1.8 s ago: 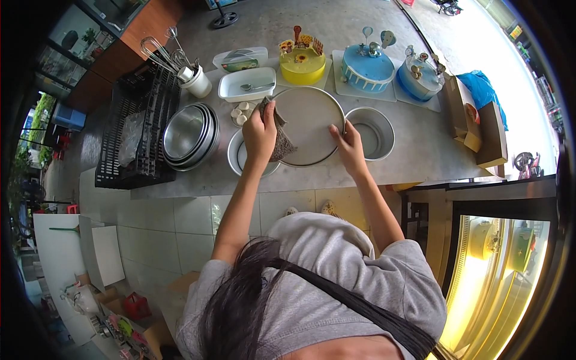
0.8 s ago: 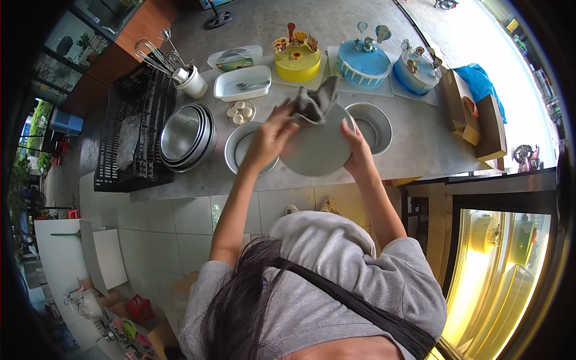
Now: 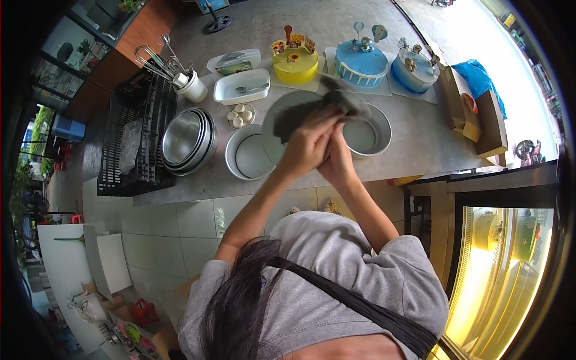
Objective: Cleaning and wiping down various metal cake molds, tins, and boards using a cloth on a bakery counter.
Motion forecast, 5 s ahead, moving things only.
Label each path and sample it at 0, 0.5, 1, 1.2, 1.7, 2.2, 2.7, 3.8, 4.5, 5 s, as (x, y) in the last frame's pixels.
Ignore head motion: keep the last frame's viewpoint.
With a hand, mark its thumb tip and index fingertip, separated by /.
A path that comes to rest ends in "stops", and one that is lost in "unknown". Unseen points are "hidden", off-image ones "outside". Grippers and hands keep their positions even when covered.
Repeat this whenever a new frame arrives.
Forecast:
gray cleaning cloth: (311, 110) (320, 112) (299, 81) (290, 115) (271, 92) (338, 108) (311, 114) (312, 124) (297, 103) (295, 126)
flat round metal cake tin base: (298, 128) (315, 98) (311, 125) (316, 121) (302, 120) (319, 99) (324, 114) (331, 111) (316, 115) (328, 121)
left hand: (328, 125)/(333, 108) (328, 141)/(335, 119) (311, 102)/(311, 77) (287, 99)/(288, 97) (271, 99)/(272, 87) (336, 147)/(338, 124) (304, 139)/(310, 126) (340, 148)/(340, 114) (320, 130)/(321, 101) (300, 103)/(302, 109)
right hand: (342, 121)/(317, 114) (370, 106)/(338, 92) (337, 127)/(321, 110) (359, 118)/(335, 109) (307, 151)/(305, 153) (357, 106)/(344, 100) (356, 108)/(335, 102) (365, 125)/(342, 107) (306, 130)/(322, 99) (353, 115)/(362, 110)

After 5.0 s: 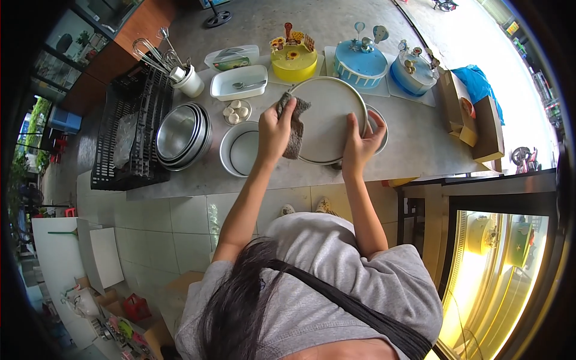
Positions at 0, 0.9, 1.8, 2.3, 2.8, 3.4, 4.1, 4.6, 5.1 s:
gray cleaning cloth: (292, 124) (334, 110) (300, 112) (262, 140) (250, 160) (298, 137) (296, 172) (295, 174) (326, 177)
flat round metal cake tin base: (325, 120) (322, 144) (323, 136) (362, 129) (355, 135) stops
round metal cake tin ring: (246, 149) (246, 149) (246, 149) (246, 149) (246, 149) (253, 147) (266, 154) (268, 153) (296, 156)
flat round metal cake tin base: (247, 153) (247, 153) (247, 153) (247, 153) (247, 153) (247, 153) (258, 154) (249, 144) (233, 149)
left hand: (298, 101)/(299, 107) (363, 152)/(367, 119) (295, 96)/(297, 107) (250, 106)/(252, 119) (231, 136)/(237, 142) (242, 137)/(227, 138) (251, 157)/(237, 151) (247, 147)/(248, 145) (243, 159)/(245, 146)
right hand: (351, 115)/(360, 110) (375, 145)/(364, 117) (334, 110)/(332, 97) (379, 118)/(379, 114) (371, 126)/(372, 126) (304, 132)/(301, 133) (286, 155)/(283, 162) (288, 155)/(283, 161) (327, 153)/(315, 160)

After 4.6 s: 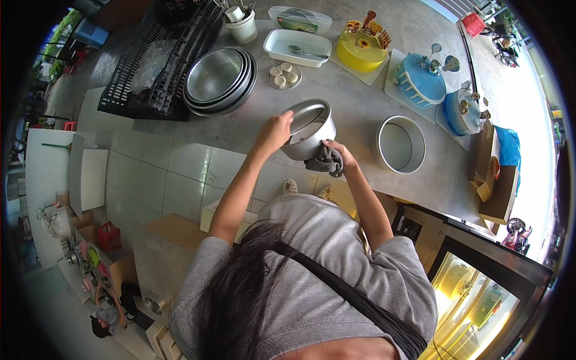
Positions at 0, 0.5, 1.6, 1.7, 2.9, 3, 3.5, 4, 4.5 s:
gray cleaning cloth: (326, 161) (352, 175) (395, 142) (388, 141) (390, 88) (394, 91) (351, 91) (331, 92) (337, 83)
round metal cake tin ring: (306, 130) (329, 142) (324, 110) (330, 112) (373, 117) (375, 117) (376, 106) (361, 104) (341, 107)
flat round metal cake tin base: (304, 121) (278, 115) (318, 156) stops
left hand: (291, 118)/(292, 115) (277, 125)/(284, 114) (294, 99)/(294, 84) (302, 101)/(299, 80) (347, 136)/(326, 90) (350, 137)/(328, 88) (326, 104)/(316, 79) (309, 88)/(309, 71) (301, 85)/(299, 74)
right hand: (326, 140)/(317, 144) (362, 152)/(346, 153) (398, 127)/(397, 121) (391, 127)/(393, 121) (390, 84)/(394, 83) (385, 86)/(390, 83) (351, 101)/(356, 86) (341, 102)/(331, 82) (354, 107)/(348, 98)

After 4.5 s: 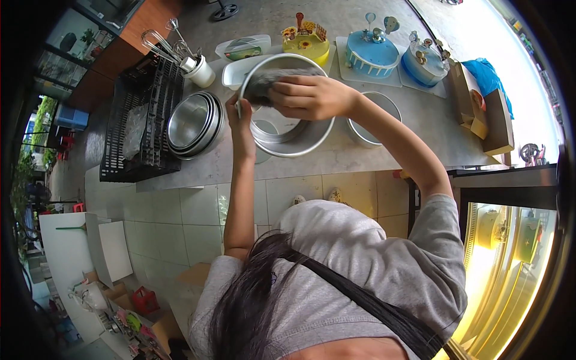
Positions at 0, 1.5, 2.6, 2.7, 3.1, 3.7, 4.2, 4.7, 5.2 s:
gray cleaning cloth: (270, 85) (291, 74) (286, 128) (289, 120) (303, 82) (302, 65) (269, 88) (275, 59) (280, 78)
round metal cake tin ring: (287, 105) (309, 100) (292, 103) (300, 111) (286, 105) (300, 97) (301, 104) (284, 120) (292, 130)
left hand: (242, 101)/(243, 94) (264, 103)/(265, 90) (268, 96)/(259, 78) (294, 105)/(276, 84) (265, 103)/(250, 79) (274, 103)/(255, 86) (253, 104)/(254, 92) (244, 109)/(243, 100) (255, 116)/(253, 100)
right hand: (295, 99)/(284, 93) (301, 82)/(298, 75) (298, 136)/(299, 126) (285, 127)/(283, 126) (304, 103)/(304, 94) (289, 74)/(285, 66) (281, 101)/(280, 95) (301, 73)/(290, 56) (288, 85)/(277, 73)

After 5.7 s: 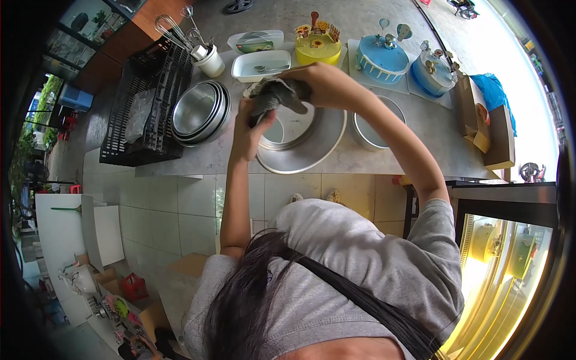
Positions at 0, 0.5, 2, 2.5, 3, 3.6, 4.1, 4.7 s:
gray cleaning cloth: (277, 96) (316, 107) (310, 107) (339, 105) (343, 69) (313, 81) (328, 106) (364, 75)
round metal cake tin ring: (299, 126) (280, 88) (331, 134) (308, 79) (313, 102) (321, 114) (295, 75) (314, 85)
left hand: (274, 111)/(269, 101) (252, 103)/(229, 85) (313, 130)/(303, 84) (297, 104)/(250, 80) (283, 89)/(254, 63) (304, 104)/(293, 70) (272, 99)/(249, 84) (294, 114)/(260, 81)
right hand: (298, 91)/(276, 77) (302, 102)/(303, 99) (339, 102)/(320, 84) (325, 103)/(325, 99) (339, 84)/(337, 75) (340, 85)/(326, 66) (315, 106)/(316, 103) (345, 82)/(347, 81)

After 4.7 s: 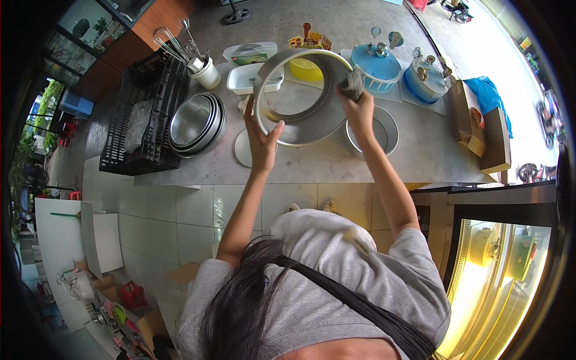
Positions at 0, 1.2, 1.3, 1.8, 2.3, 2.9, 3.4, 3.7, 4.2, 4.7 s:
gray cleaning cloth: (352, 85) (351, 76) (351, 78) (307, 88) (296, 135) (266, 106) (255, 91) (304, 62) (238, 116) (246, 125)
round metal cake tin ring: (303, 97) (316, 93) (304, 89) (309, 105) (278, 98) (275, 105) (279, 95) (277, 106) (267, 96) (264, 101)
left hand: (284, 125)/(251, 94) (280, 96)/(266, 76) (268, 97)/(257, 85) (282, 97)/(273, 79) (253, 96)/(266, 92) (272, 116)/(272, 114) (269, 115)/(269, 112) (220, 108)/(237, 105) (229, 113)/(239, 102) (218, 111)/(233, 98)
right hand: (334, 93)/(336, 91) (344, 90)/(344, 74) (347, 89)/(351, 79) (327, 100)/(322, 76) (303, 135)/(313, 101) (263, 111)/(265, 78) (255, 107)/(248, 84) (303, 49)/(289, 53) (242, 144)/(228, 117) (254, 148)/(242, 130)

